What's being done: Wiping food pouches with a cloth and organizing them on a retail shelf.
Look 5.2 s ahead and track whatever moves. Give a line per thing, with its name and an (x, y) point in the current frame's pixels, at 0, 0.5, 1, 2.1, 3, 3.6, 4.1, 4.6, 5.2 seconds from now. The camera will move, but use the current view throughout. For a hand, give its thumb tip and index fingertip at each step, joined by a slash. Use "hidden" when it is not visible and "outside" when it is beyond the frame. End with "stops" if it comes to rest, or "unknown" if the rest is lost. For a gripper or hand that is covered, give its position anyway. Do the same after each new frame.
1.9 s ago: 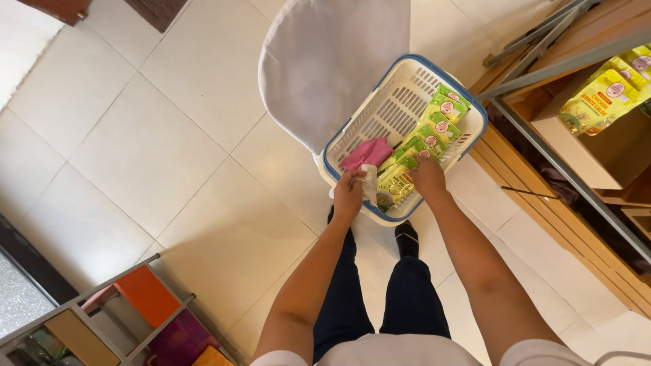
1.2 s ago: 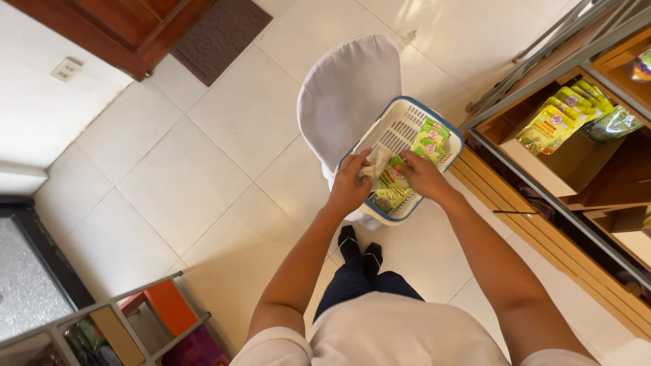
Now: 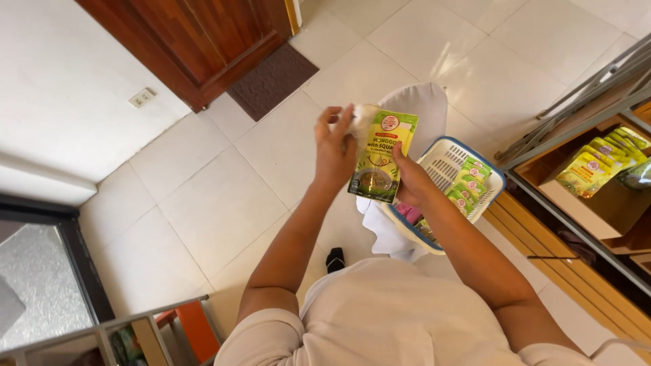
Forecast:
off-white wiping cloth: (360, 119) (368, 122) (362, 103) (448, 176) (420, 189) (469, 213) (481, 238) (506, 268) (604, 255)
green monggo with squash pouch: (382, 156) (376, 153) (372, 147) (436, 139) (463, 200) (451, 247) (477, 246) (600, 245) outside
left hand: (351, 139)/(355, 110) (350, 136)/(365, 122) (345, 116)/(363, 99) (435, 170)/(452, 174) (419, 191)/(425, 177) (445, 222)/(462, 215) (457, 235)/(481, 231) (504, 271)/(510, 253) (602, 258)/(613, 244)
right hand: (398, 143)/(376, 146) (386, 155)/(375, 145) (366, 176)/(370, 145) (475, 135)/(441, 132) (488, 190)/(476, 190) (491, 224)/(451, 220) (518, 242)/(478, 231) (641, 245)/(595, 224) outside

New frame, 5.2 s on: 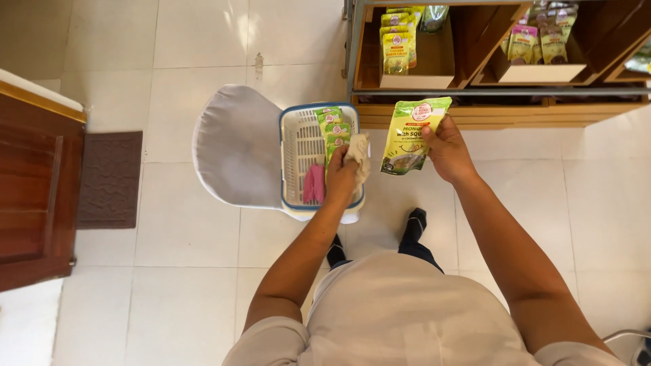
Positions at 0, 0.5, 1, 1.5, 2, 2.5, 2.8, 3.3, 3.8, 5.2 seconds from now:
off-white wiping cloth: (358, 160) (392, 103) (416, 62) (434, 31) (421, 5) (421, 9) (431, 18) (423, 31) (321, 130) (257, 186)
green monggo with squash pouch: (412, 135) (453, 93) (444, 47) outside outside outside outside (297, 128) stops
green monggo with squash pouch: (320, 183) (320, 183) (320, 183) (320, 183) (320, 183) (320, 183) (320, 183) (320, 183) (343, 172) (284, 160)
left hand: (358, 163)/(356, 146) (434, 102)/(429, 104) (429, 56)/(425, 62) (434, 14)/(436, 4) outside outside outside (420, 42)/(415, 25) (320, 133)/(314, 125) (255, 182)/(249, 173)
right hand: (422, 126)/(424, 113) (468, 82)/(466, 79) (451, 58)/(453, 61) (459, 5)/(456, 8) outside outside outside (424, 37)/(426, 22) (349, 133)/(344, 128) (272, 143)/(270, 140)

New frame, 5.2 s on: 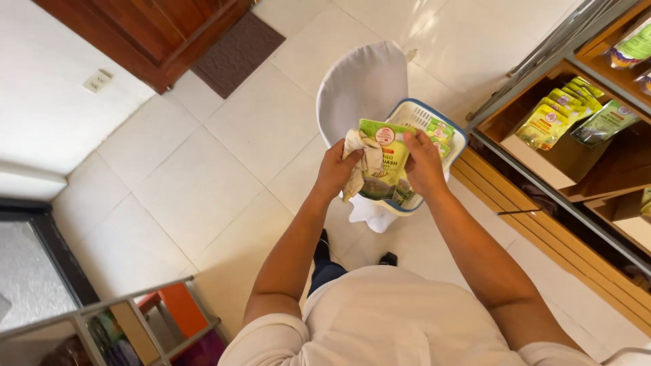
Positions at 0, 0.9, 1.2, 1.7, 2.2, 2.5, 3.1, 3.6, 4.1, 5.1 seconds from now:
off-white wiping cloth: (359, 159) (305, 119) (304, 135) (301, 111) (321, 92) (340, 136) (343, 167) (358, 185) (455, 199) (592, 309)
green monggo with squash pouch: (381, 161) (302, 150) (299, 133) (296, 128) (297, 131) (319, 114) (365, 126) (394, 170) (439, 210) outside
left hand: (362, 154)/(363, 144) (302, 137)/(298, 125) (302, 151)/(305, 133) (305, 126)/(296, 113) (311, 107)/(322, 94) (328, 145)/(341, 138) (332, 171)/(343, 170) (352, 183)/(361, 170) (432, 205)/(452, 194) (585, 301)/(606, 294)
right hand: (402, 138)/(400, 134) (341, 136)/(310, 143) (337, 126)/(304, 131) (341, 116)/(297, 123) (335, 112)/(304, 117) (377, 114)/(332, 113) (395, 128)/(375, 126) (422, 164)/(413, 162) (456, 209)/(437, 196) outside

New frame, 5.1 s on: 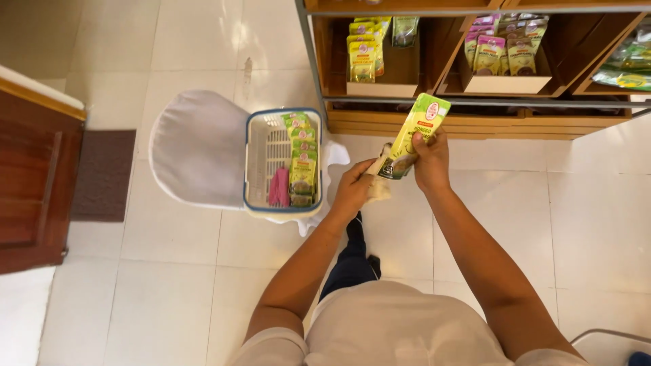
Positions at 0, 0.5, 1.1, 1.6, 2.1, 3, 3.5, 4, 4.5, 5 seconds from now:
off-white wiping cloth: (377, 178) (379, 103) (397, 34) (395, 20) (392, 27) (401, 47) (376, 76) (298, 144) (246, 176) (243, 179)
green monggo with squash pouch: (415, 136) (404, 71) (409, 4) outside outside (404, 2) (389, 25) stops
green monggo with squash pouch: (302, 176) (302, 176) (302, 176) (302, 176) (302, 176) (302, 176) (302, 176) (302, 176) (299, 166) (292, 168)
left hand: (368, 177)/(377, 160) (383, 82)/(380, 73) (390, 17)/(389, 4) (392, 2)/outside (395, 9)/(392, 7) (399, 34)/(400, 29) (372, 77)/(377, 66) (296, 140)/(294, 139) (247, 177)/(244, 173) (242, 180)/(241, 176)
right hand: (418, 131)/(428, 122) (417, 56)/(417, 52) outside outside outside (413, 17)/(416, 7) (379, 53)/(382, 57) (298, 135)/(302, 132) (286, 169)/(293, 157) (286, 158)/(301, 150)

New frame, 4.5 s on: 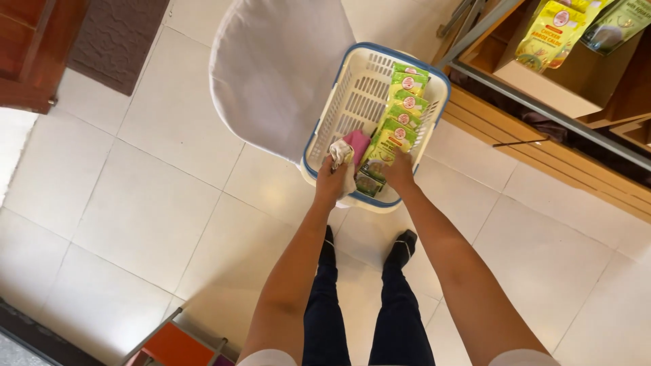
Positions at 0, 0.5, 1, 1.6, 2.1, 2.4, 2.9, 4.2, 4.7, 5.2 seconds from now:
off-white wiping cloth: (343, 161) (335, 160) (330, 158) (369, 188) (363, 261) (356, 312) (340, 289) (394, 352) (397, 356) outside
green monggo with squash pouch: (388, 150) (371, 139) (361, 142) (371, 169) (367, 257) (372, 251) (354, 262) (424, 295) (450, 335) outside
left hand: (345, 164)/(341, 154) (335, 162)/(332, 152) (331, 162)/(325, 151) (351, 202)/(372, 185) (321, 272)/(352, 262) (307, 312)/(349, 310) (304, 307)/(335, 297) (357, 353)/(391, 349) (382, 361)/(386, 331) outside
right hand: (384, 161)/(396, 147) (383, 141)/(403, 137) (365, 142)/(370, 142) (380, 182)/(381, 169) (396, 259)/(384, 221) (398, 258)/(391, 218) (381, 268)/(375, 225) (449, 305)/(435, 271) (488, 337)/(447, 291) outside/(379, 324)

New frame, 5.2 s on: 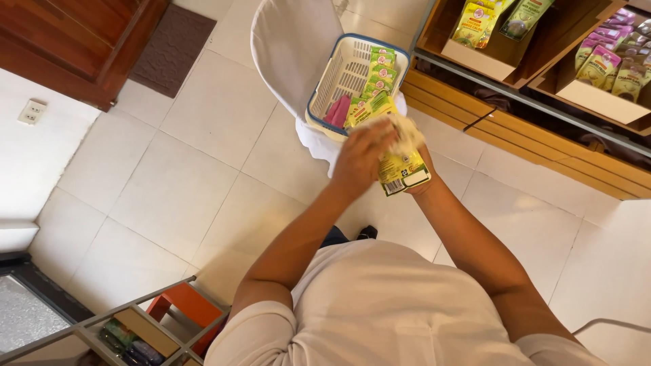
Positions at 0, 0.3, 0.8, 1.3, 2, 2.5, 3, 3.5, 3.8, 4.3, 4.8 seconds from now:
off-white wiping cloth: (400, 134) (383, 105) (367, 121) (385, 155) (500, 160) (502, 107) (514, 73) (536, 36) (548, 4) (544, 8) (532, 24)
green monggo with squash pouch: (393, 147) (386, 150) (364, 118) (388, 117) (574, 118) (583, 95) (570, 42) outside outside outside outside
left hand: (379, 148)/(397, 133) (358, 124)/(378, 103) (341, 136)/(364, 118) (359, 157)/(382, 153) (493, 153)/(496, 141) (502, 105)/(500, 97) (529, 57)/(538, 46) (552, 11)/outside outside outside (556, 3)/outside
right hand: (418, 117)/(368, 124) (404, 119)/(363, 128) (386, 93)/(353, 95) (414, 103)/(374, 102) (570, 114)/(610, 99) (583, 104)/(596, 98) (585, 41)/(587, 42) (597, 2)/(594, 1) outside outside outside

